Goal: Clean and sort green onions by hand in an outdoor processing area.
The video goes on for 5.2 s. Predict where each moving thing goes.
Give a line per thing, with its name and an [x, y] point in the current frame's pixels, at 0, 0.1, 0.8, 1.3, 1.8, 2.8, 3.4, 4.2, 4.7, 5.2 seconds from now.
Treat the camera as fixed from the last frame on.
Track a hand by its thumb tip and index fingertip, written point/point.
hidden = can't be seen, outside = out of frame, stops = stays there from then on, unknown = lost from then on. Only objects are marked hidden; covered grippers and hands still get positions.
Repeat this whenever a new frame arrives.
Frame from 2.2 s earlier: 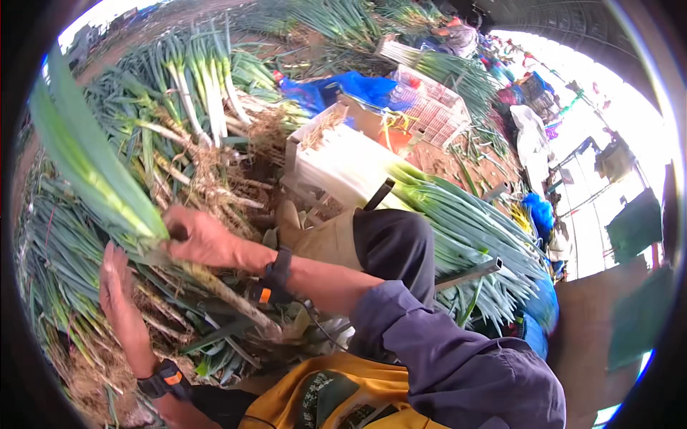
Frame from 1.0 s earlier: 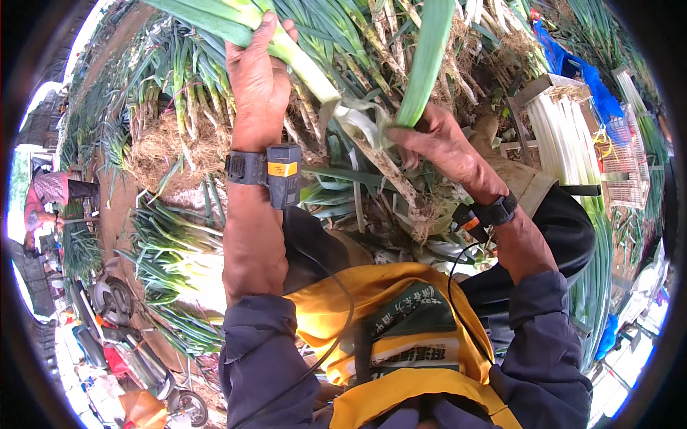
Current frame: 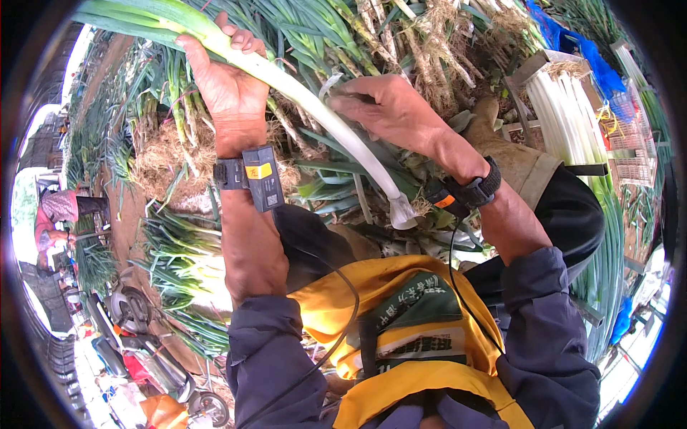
green onion with long curved stalk: [263, 71] [264, 71] [257, 77] [259, 75] [287, 62] [321, 58] [255, 79] [262, 81] [254, 109] [268, 54]
left hand: [177, 48]/[227, 13] [175, 50]/[230, 11] [164, 56]/[229, 10] [168, 49]/[202, 27] [226, 23]/[242, 20] [285, 17]/[284, 9] [183, 51]/[194, 40] [207, 81]/[218, 75] [222, 94]/[227, 90] [220, 57]/[230, 49]
right hand: [341, 105]/[338, 99] [330, 108]/[327, 103] [389, 85]/[380, 92] [435, 170]/[439, 169] [328, 109]/[336, 94] [369, 124]/[370, 113] [443, 218]/[439, 208] [457, 109]/[413, 134] [481, 162]/[456, 153] [423, 166]/[419, 157]

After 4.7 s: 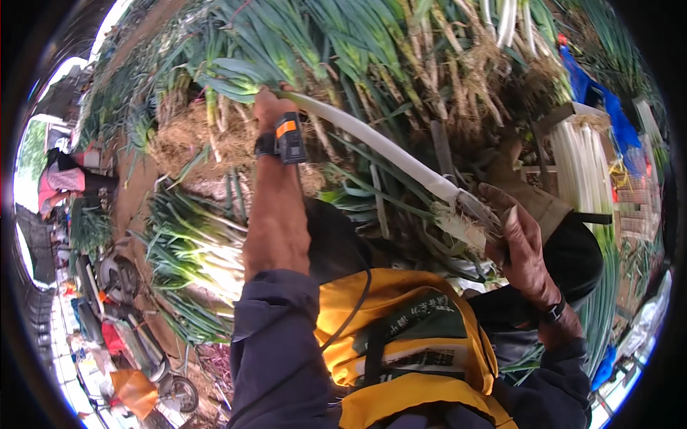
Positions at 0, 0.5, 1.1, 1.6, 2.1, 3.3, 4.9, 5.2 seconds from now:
green onion with long curved stalk: [306, 105] [337, 56] [608, 106] hidden [598, 239] hidden hidden hidden
green onion with slim muddy stalk: hidden hidden hidden hidden hidden [348, 82] [420, 55] hidden
left hand: [278, 82]/[283, 80] [291, 45]/[301, 40] [447, 57]/[458, 62] [455, 70]/[457, 71] [449, 84]/[450, 83] [257, 77]/[269, 65] [317, 36]/[324, 31] [265, 60]/[278, 59]
right hand: [520, 209]/[497, 195] [456, 199]/[455, 189] [617, 94]/[588, 86] [661, 250]/[665, 253] [587, 255]/[592, 257] [357, 149]/[364, 150] [431, 109]/[437, 102] [370, 119]/[377, 114]

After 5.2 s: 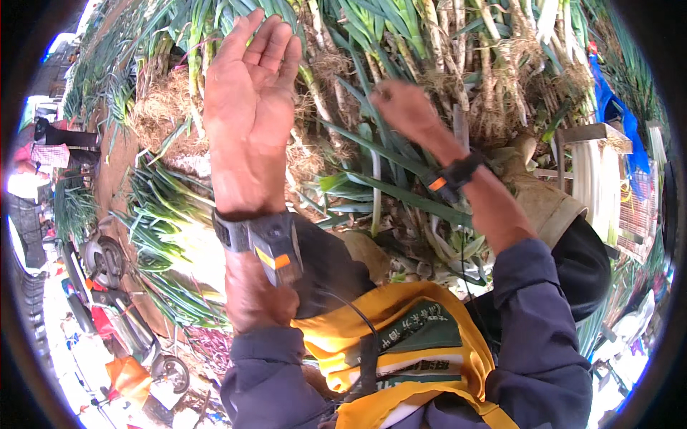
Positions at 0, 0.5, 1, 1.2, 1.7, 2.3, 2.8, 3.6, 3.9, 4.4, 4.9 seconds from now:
thick green onion with broad leaves: [307, 77] [311, 61] [383, 86] [389, 111] [476, 187] [423, 136] [350, 24] [523, 84] [507, 99] [477, 86] [397, 47]
left hand: [242, 23]/[260, 21] [226, 40]/[248, 27] [273, 12]/[289, 10] [283, 17]/[291, 15] [359, 69]/[337, 17] outside outside outside outside outside outside
right hand: [373, 97]/[380, 91] [340, 146]/[350, 142] [430, 185]/[426, 165] [415, 184]/[411, 181] [494, 260]/[484, 234] [481, 52]/[468, 54] [456, 216]/[451, 204] [454, 62]/[467, 37] [439, 74]/[448, 60] [430, 71]/[442, 63] [473, 190]/[463, 167]

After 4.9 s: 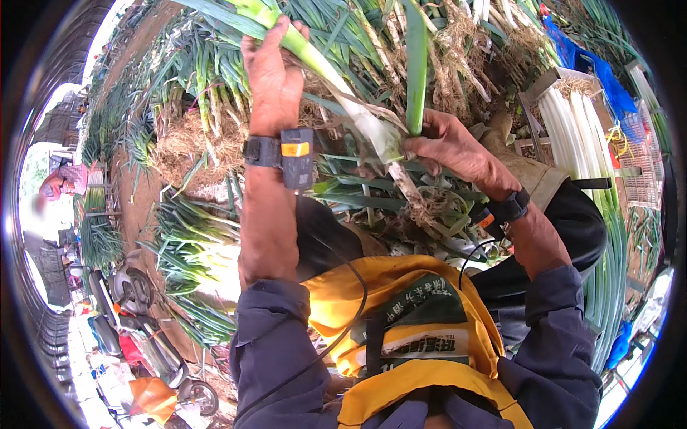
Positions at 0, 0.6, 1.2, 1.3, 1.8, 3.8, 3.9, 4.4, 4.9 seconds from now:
thick green onion with broad leaves: [313, 60] [306, 68] [278, 91] [278, 91] [277, 96] [309, 68] [309, 69] [293, 76] [286, 73]
left hand: [285, 22]/[264, 20] [268, 11]/[242, 8] [186, 65]/[207, 52] [189, 64]/[211, 52] [193, 79]/[220, 68] [222, 24]/[248, 15] [221, 25]/[249, 16] [205, 42]/[228, 33] [184, 48]/[222, 30]
right hand: [407, 143]/[400, 131] [436, 226]/[439, 219] [382, 161]/[386, 165] [385, 157]/[388, 161] [461, 218]/[465, 213] [353, 118]/[355, 105] [353, 118]/[357, 107] [430, 118]/[434, 107] [426, 135]/[425, 129]

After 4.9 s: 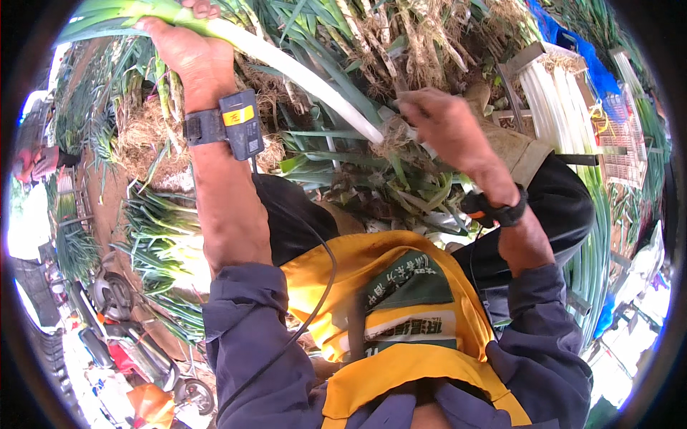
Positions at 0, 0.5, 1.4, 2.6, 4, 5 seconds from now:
thick green onion with broad leaves: [249, 45] [241, 43] [245, 46] [241, 37] hidden [582, 172]
left hand: [140, 28]/[180, 4] [134, 41]/[172, 14] [163, 10]/outside [153, 62]/[178, 38] [352, 4]/[360, 6] [385, 58]/[392, 59]
right hand: [406, 105]/[404, 100] [377, 124]/[377, 122] [337, 105]/[319, 57] [347, 153]/[335, 144] unknown

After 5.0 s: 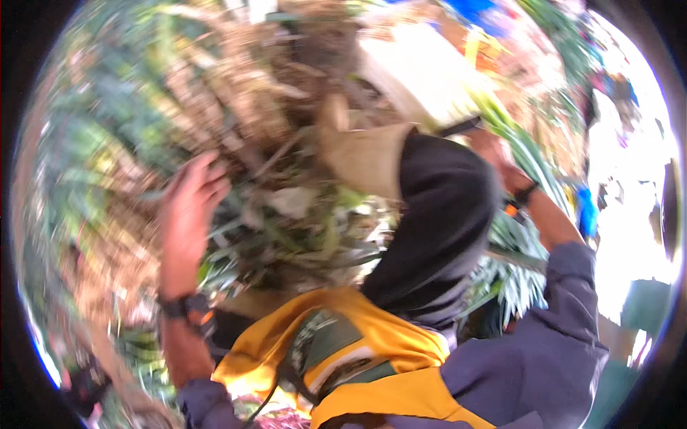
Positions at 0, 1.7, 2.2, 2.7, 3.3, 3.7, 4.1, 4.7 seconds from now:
green onion with mottled dirty stalk: hidden [101, 179] [117, 165] [128, 173] [154, 180] [141, 203] [113, 202] [45, 204]
left hand: [196, 166]/[209, 153] [157, 243]/[149, 230] [159, 224]/[143, 225] [149, 220]/[131, 219] [150, 194]/[161, 189] [112, 198]/[122, 187] [59, 194]/[71, 181] unknown
right hand: [473, 147]/[471, 138] [149, 179]/[152, 148] [153, 170]/[159, 149] [183, 164]/[191, 145] [202, 190]/[207, 178] [216, 235]/[220, 216] [220, 245]/[219, 224] [217, 217]/[212, 198]

